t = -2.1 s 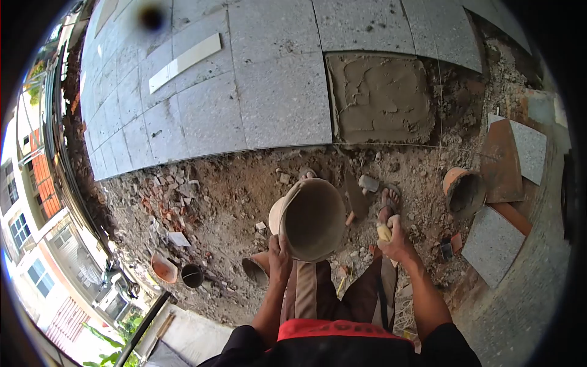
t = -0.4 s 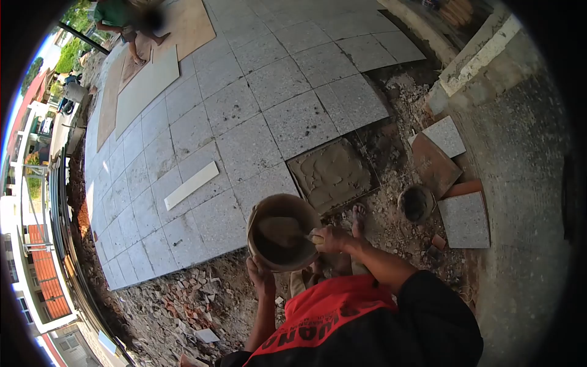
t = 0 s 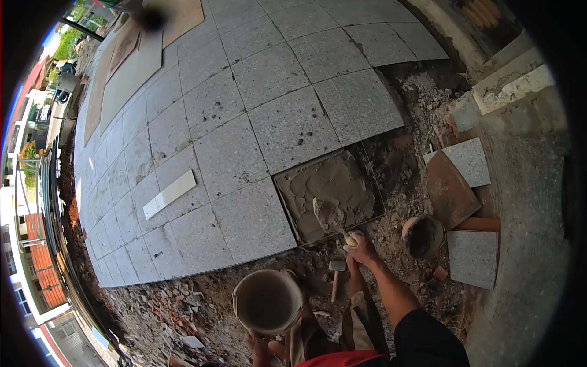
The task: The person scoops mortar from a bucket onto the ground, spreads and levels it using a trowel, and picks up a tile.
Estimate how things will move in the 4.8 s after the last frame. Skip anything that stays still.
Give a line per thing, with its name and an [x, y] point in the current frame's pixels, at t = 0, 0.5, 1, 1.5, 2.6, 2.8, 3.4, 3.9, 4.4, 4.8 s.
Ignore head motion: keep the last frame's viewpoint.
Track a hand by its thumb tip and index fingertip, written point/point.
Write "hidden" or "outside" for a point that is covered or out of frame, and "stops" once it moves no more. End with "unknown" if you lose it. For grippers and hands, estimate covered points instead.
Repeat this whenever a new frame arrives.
pale cement-coated bucket with handle: [268, 302] [289, 304] [286, 295] [288, 299] [304, 270] [307, 268] [290, 278] [274, 301] [281, 294] [297, 276]
trowel with wooden handle: [334, 221] [344, 175] [305, 203] [360, 217] [325, 284] [326, 280] [365, 209] [344, 203] [341, 224] [345, 261]
left hand: [250, 328]/[255, 327] [277, 327]/[276, 324] [272, 322]/[277, 323] [274, 321]/[278, 323] [293, 285]/[294, 286] [292, 291]/[293, 292] [281, 305]/[275, 303] [277, 326]/[267, 324] [271, 318]/[269, 316] [291, 280]/[289, 279]
right hand: [346, 247]/[351, 232] [344, 193]/[350, 187] [316, 216]/[319, 206] [366, 234]/[371, 229] [332, 285]/[328, 280] [342, 284]/[337, 276] [369, 228]/[376, 221] [353, 220]/[359, 210] [352, 240]/[355, 232] [329, 267]/[327, 263]

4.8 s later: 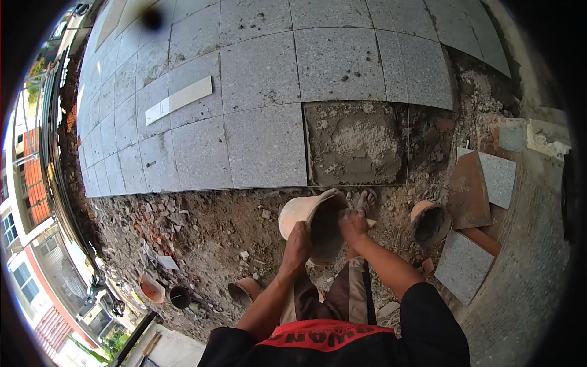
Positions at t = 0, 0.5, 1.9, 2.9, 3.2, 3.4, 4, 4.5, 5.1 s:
pale cement-coated bucket with handle: [315, 225] [317, 223] [270, 246] [265, 297] [240, 298] [246, 296] [252, 322] [270, 339] hidden
trowel with wooden handle: [365, 222] [342, 234] [378, 148] [333, 145] [401, 168] [449, 188] [428, 188] [426, 261] [430, 229]
left hand: [307, 227]/[304, 226] [296, 238]/[295, 237] [251, 278]/[251, 274] [264, 290]/[264, 286] [252, 303]/[254, 299] [262, 297]/[260, 294] [268, 326]/[268, 321] [236, 332]/[232, 324] [345, 339]/[340, 321]
right hand: [346, 223]/[346, 217] [351, 248]/[346, 233] [378, 147]/[379, 155] [326, 287]/[309, 275] [345, 315]/[345, 299] [398, 308]/[402, 295] [349, 330]/[356, 311] [411, 322]/[422, 313] [461, 326]/[470, 315]

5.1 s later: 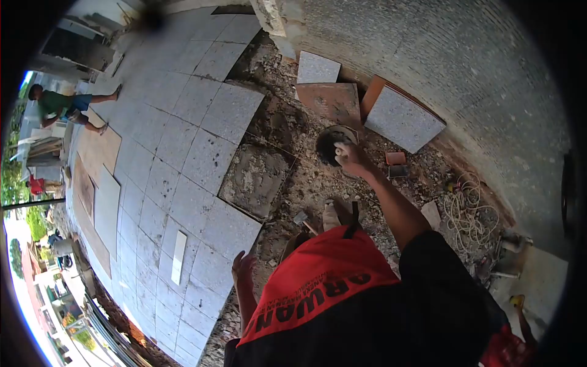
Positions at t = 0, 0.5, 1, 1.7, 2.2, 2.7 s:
left hand: [248, 256]/[244, 252] [206, 192]/[230, 182] [221, 226]/[221, 220] [458, 16]/[471, 5] unknown
right hand: [338, 159]/[336, 145] [282, 209]/[290, 209] [343, 292]/[345, 292] [383, 241]/[382, 241] [425, 160]/[423, 162] unknown

